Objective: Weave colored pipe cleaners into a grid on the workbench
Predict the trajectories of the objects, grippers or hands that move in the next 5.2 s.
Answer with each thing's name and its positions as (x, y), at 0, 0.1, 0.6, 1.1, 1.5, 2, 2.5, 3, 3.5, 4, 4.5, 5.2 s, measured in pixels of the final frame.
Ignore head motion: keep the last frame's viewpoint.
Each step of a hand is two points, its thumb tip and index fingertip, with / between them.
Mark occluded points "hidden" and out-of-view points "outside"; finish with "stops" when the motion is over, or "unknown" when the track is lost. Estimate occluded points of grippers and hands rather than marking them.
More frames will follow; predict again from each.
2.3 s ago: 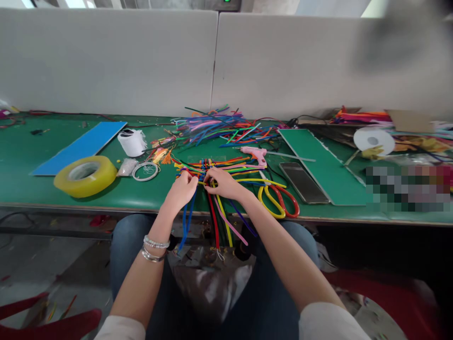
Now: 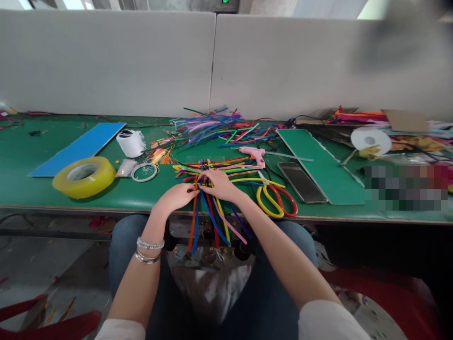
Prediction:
left hand: (199, 191)/(194, 199) (200, 191)/(197, 198) (190, 182)/(187, 184) (192, 179)/(188, 178) (194, 180)/(192, 183) (183, 180)/(181, 180) (176, 177)/(173, 177) (187, 187)/(184, 197) (205, 196)/(207, 203) (188, 187)/(191, 180) (198, 184)/(191, 188) (196, 178)/(193, 184)
right hand: (201, 186)/(200, 180) (201, 186)/(199, 179) (197, 187)/(201, 180) (199, 187)/(201, 180) (199, 187)/(201, 179) (197, 188)/(200, 180) (198, 188)/(200, 179) (212, 173)/(216, 176) (199, 187)/(209, 198) (203, 192)/(208, 195) (203, 189)/(205, 194) (196, 197)/(197, 205)

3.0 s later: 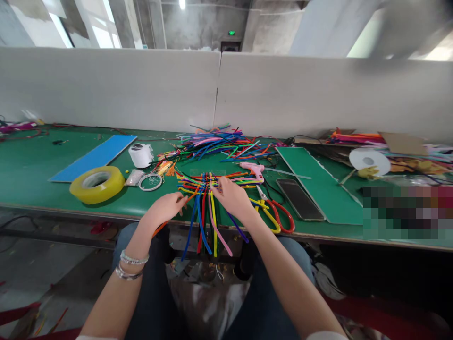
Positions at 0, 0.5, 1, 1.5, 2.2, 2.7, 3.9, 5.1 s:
left hand: (188, 198)/(185, 207) (205, 208)/(207, 215) (189, 198)/(193, 191) (199, 196)/(193, 199) (197, 190)/(194, 196) (198, 186)/(198, 188) (213, 202)/(212, 187) (211, 206)/(210, 198)
right hand: (212, 186)/(216, 189) (200, 199)/(209, 210) (203, 204)/(208, 207) (204, 201)/(205, 206) (196, 208)/(196, 216) (197, 209)/(203, 220) (217, 199)/(220, 197) (219, 188)/(220, 188)

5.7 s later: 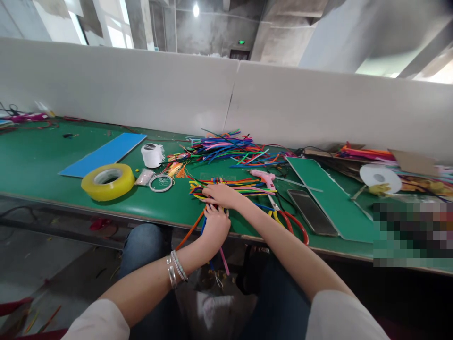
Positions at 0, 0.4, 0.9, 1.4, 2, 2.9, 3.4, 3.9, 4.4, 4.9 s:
left hand: (224, 213)/(218, 204) (225, 211)/(218, 204) (225, 211)/(219, 204) (225, 214)/(222, 207) (226, 213)/(220, 205) (221, 216)/(226, 209) (224, 216)/(225, 207) (225, 219)/(228, 210) (224, 220)/(228, 210) (218, 198)/(216, 195)
right hand: (202, 201)/(205, 196) (206, 195)/(203, 195) (200, 198)/(203, 192) (217, 203)/(222, 199) (217, 203)/(221, 198) (221, 202)/(218, 199) (227, 205)/(224, 198) (224, 202)/(224, 198) (224, 199)/(220, 193) (235, 203)/(237, 198)

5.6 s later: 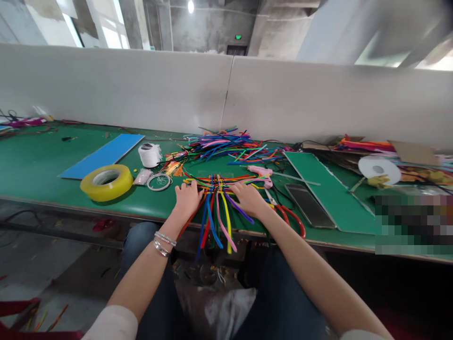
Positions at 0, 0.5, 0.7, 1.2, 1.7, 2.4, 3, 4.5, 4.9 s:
left hand: (204, 190)/(195, 185) (203, 189)/(196, 195) (200, 190)/(200, 193) (205, 189)/(201, 191) (203, 186)/(203, 193) (208, 192)/(202, 194) (205, 188)/(201, 192) stops
right hand: (229, 196)/(229, 189) (231, 197)/(227, 194) (233, 198)/(229, 188) (228, 193)/(230, 195) (228, 194)/(231, 196) (227, 194)/(230, 197) (226, 192)/(228, 196) (228, 199)/(234, 203) (230, 199)/(233, 199)

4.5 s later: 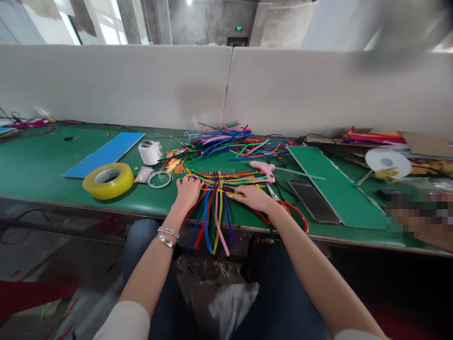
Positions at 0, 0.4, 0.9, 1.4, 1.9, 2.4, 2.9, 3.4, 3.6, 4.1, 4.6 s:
left hand: (203, 183)/(199, 186) (198, 192)/(200, 187) (201, 184)/(208, 186) (206, 189)/(203, 189) (199, 191)/(201, 190) (197, 189)/(199, 192) (199, 191)/(202, 194) (202, 190)/(203, 189) (203, 188)/(204, 192) (208, 191)/(202, 195) (207, 186)/(204, 190)
right hand: (229, 195)/(235, 199) (231, 195)/(235, 195) (230, 196)/(233, 196) (235, 188)/(235, 187) (228, 194)/(230, 193) stops

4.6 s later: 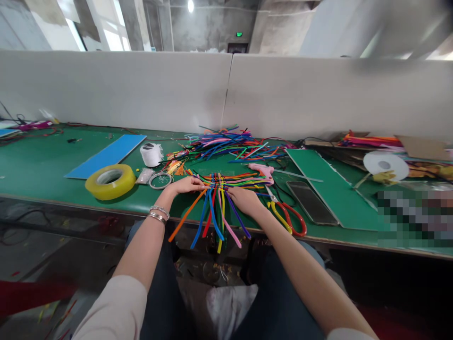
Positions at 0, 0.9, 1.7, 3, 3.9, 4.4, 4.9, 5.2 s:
left hand: (207, 188)/(204, 191) (204, 187)/(201, 193) (203, 184)/(201, 189) (210, 199)/(192, 210) (224, 213)/(210, 228) (221, 178)/(221, 177) (225, 180)/(211, 173) (226, 183)/(211, 174)
right hand: (229, 193)/(228, 195) (228, 193)/(225, 192) (228, 191)/(228, 194) (218, 195)/(215, 182) (218, 181)/(216, 171) (214, 185)/(210, 175) (218, 181)/(219, 171) (219, 182)/(218, 171)

